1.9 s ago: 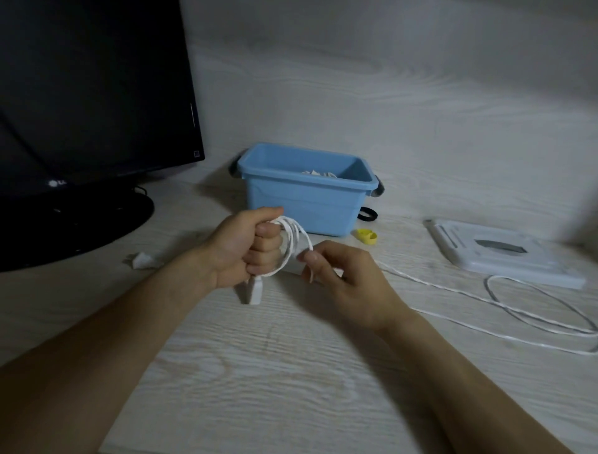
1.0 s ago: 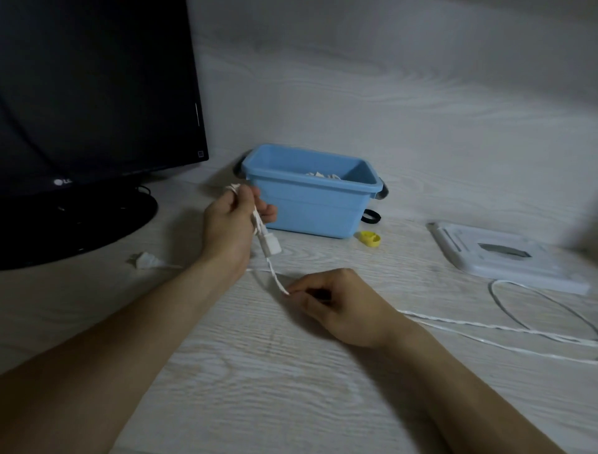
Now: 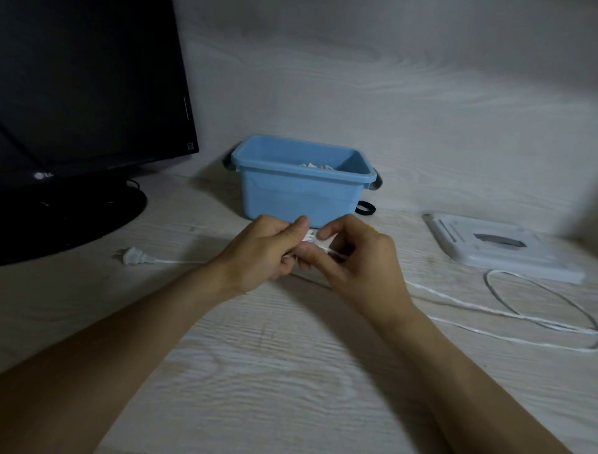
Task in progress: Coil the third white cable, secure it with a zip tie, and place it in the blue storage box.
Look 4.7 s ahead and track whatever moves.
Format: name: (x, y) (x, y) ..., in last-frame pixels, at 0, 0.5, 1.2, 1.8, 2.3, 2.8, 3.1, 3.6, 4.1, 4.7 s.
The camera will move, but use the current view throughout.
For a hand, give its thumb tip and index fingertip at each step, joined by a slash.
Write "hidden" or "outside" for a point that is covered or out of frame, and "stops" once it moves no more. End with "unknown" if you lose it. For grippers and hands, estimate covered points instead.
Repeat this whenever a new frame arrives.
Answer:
white extension cable: (315, 240) (298, 263) (310, 257) (256, 206) (270, 215) (287, 280) (291, 281) (288, 274) (277, 234) (244, 214)
left hand: (310, 211)/(295, 260) (317, 243)/(309, 276) (297, 223)/(282, 238) (224, 182)/(241, 182) (275, 211)/(288, 205) (313, 249)/(279, 288) (301, 262)/(270, 274) (301, 257)/(303, 285) (266, 202)/(250, 218) (230, 175)/(243, 181)
right hand: (299, 243)/(319, 239) (314, 232)/(308, 277) (318, 227)/(321, 261) (324, 246)/(331, 257) (289, 258)/(289, 272) (288, 269)/(318, 265) (294, 258)/(315, 259) (311, 246)/(330, 254) (323, 235)/(330, 248) (300, 283)/(288, 275)

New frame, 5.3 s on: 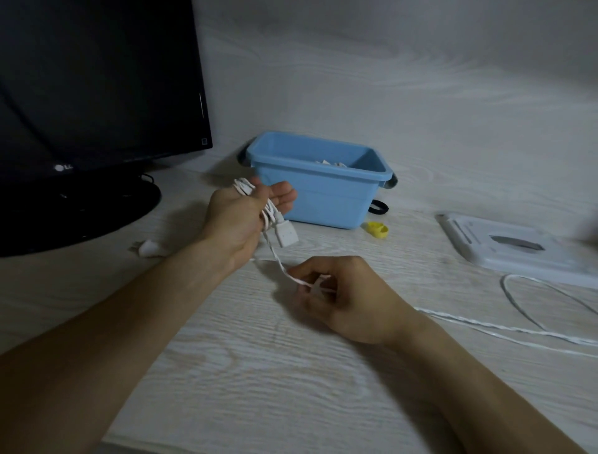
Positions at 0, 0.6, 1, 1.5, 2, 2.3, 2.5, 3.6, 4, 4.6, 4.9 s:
white extension cable: (269, 213) (305, 250) (315, 274) (328, 279) (275, 191) (263, 210) (278, 213) (315, 217) (333, 254) (299, 219) (313, 234)
left hand: (264, 188)/(266, 181) (323, 208)/(319, 243) (329, 221)/(302, 272) (328, 223)/(312, 251) (236, 167)/(231, 180) (250, 173)/(261, 180) (275, 185)/(284, 183) (320, 216)/(320, 241) (332, 226)/(312, 277) (281, 181)/(262, 210) (300, 200)/(297, 229)
right hand: (300, 291)/(287, 278) (318, 245)/(314, 239) (318, 252)/(320, 235) (329, 224)/(332, 245) (350, 233)/(346, 236) (305, 275)/(292, 265) (312, 275)/(288, 261) (318, 246)/(316, 244) (310, 256)/(346, 254) (350, 225)/(357, 241) (366, 213)/(362, 238)

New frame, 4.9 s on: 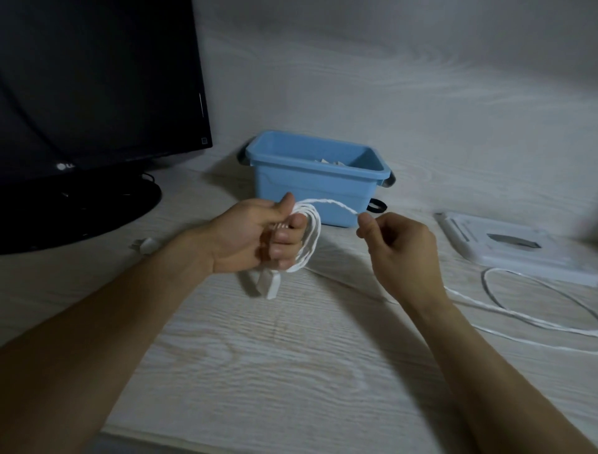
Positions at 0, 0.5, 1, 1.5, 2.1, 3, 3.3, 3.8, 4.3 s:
white extension cable: (311, 231) (304, 223) (265, 192) (253, 196) (273, 211) (325, 247) (331, 242) (324, 271) (326, 283)
left hand: (298, 198)/(296, 226) (283, 187)/(274, 206) (229, 160)/(225, 179) (219, 179)/(212, 187) (280, 182)/(285, 191) (327, 225)/(309, 248) (330, 226)/(327, 246) (337, 234)/(313, 258) (345, 254)/(304, 282)
right hand: (364, 211)/(360, 236) (348, 221)/(360, 254) (369, 225)/(376, 243) (326, 272)/(318, 274) (300, 279)/(286, 276) (320, 258)/(317, 236) (336, 244)/(327, 225) (332, 248)/(323, 239) (340, 231)/(349, 252)

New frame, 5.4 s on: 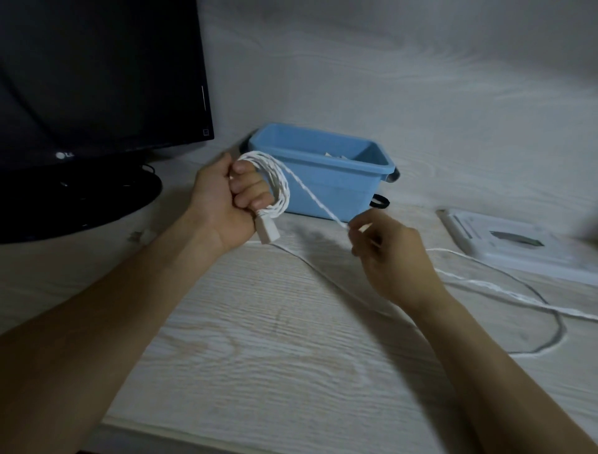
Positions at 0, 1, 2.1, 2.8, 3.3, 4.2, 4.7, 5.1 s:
white extension cable: (278, 183) (280, 186) (260, 176) (234, 165) (284, 190) (313, 208) (274, 197) (287, 187)
left hand: (232, 149)/(239, 169) (292, 191)/(292, 174) (277, 167)/(255, 202) (219, 147)/(221, 185) (280, 166)/(266, 204) (269, 148)/(269, 191) (236, 144)/(269, 168) (295, 189)/(300, 182)
right hand: (354, 232)/(350, 231) (308, 268)/(292, 257) (378, 230)/(388, 252) (463, 260)/(454, 239) (364, 238)/(360, 242) (335, 235)/(334, 249) (329, 250)/(324, 247) (317, 270)/(295, 259)

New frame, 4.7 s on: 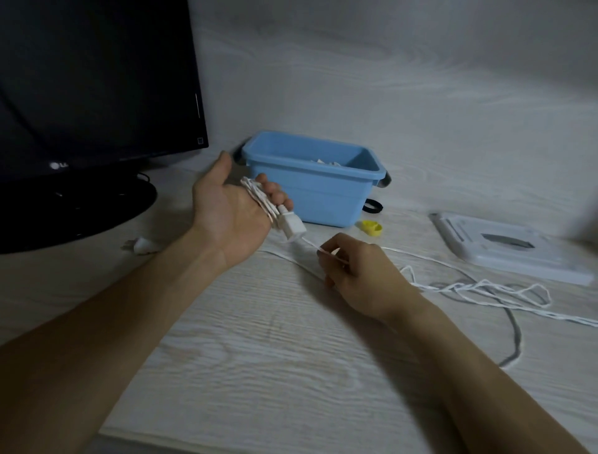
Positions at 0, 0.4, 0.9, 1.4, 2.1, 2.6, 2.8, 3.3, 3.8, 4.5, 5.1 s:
white extension cable: (266, 204) (279, 194) (263, 196) (324, 227) (234, 164) (187, 159) (186, 160) (237, 177) (289, 228) (294, 232) (259, 207)
left hand: (229, 153)/(261, 176) (287, 195)/(293, 189) (281, 199)/(280, 196) (347, 252)/(325, 251) (248, 173)/(232, 170) (202, 160)/(176, 152) (203, 164)/(181, 159) (252, 176)/(237, 186) (307, 232)/(276, 245) (294, 202)/(275, 224) (257, 178)/(255, 179)
right hand: (322, 255)/(318, 252) (310, 275)/(288, 265) (309, 280)/(303, 280) (327, 258)/(356, 255) (401, 244)/(419, 241) (419, 239)/(432, 227) (441, 253)/(440, 237) (408, 226)/(388, 219) (392, 189)/(389, 198) (385, 210)/(389, 215) (319, 264)/(305, 246)

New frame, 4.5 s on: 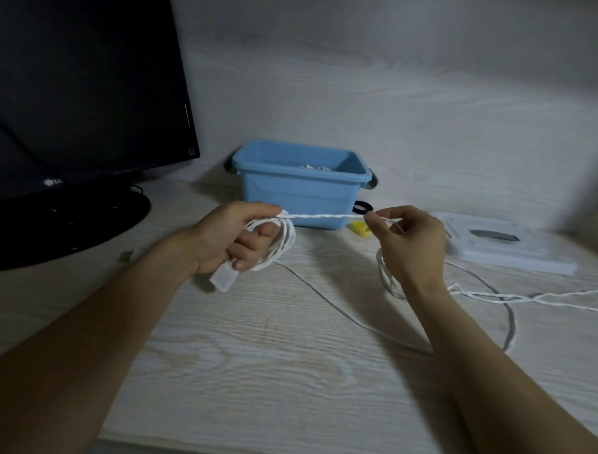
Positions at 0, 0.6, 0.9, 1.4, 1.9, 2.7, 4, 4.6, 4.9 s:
white extension cable: (284, 236) (250, 214) (249, 198) (316, 229) (270, 201) (180, 176) (286, 231) (257, 206) (276, 210)
left hand: (282, 208)/(265, 230) (246, 185)/(245, 187) (270, 211)/(263, 190) (341, 252)/(328, 245) (285, 205)/(268, 211) (196, 168)/(183, 179) (302, 233)/(280, 248) (271, 205)/(252, 220) (292, 211)/(281, 223)
right hand: (371, 211)/(375, 216) (311, 265)/(297, 249) (286, 270)/(269, 255) (316, 247)/(354, 233) (349, 238)/(356, 236) (407, 223)/(415, 241) (321, 230)/(319, 205) (397, 207)/(411, 211) (333, 225)/(332, 191)

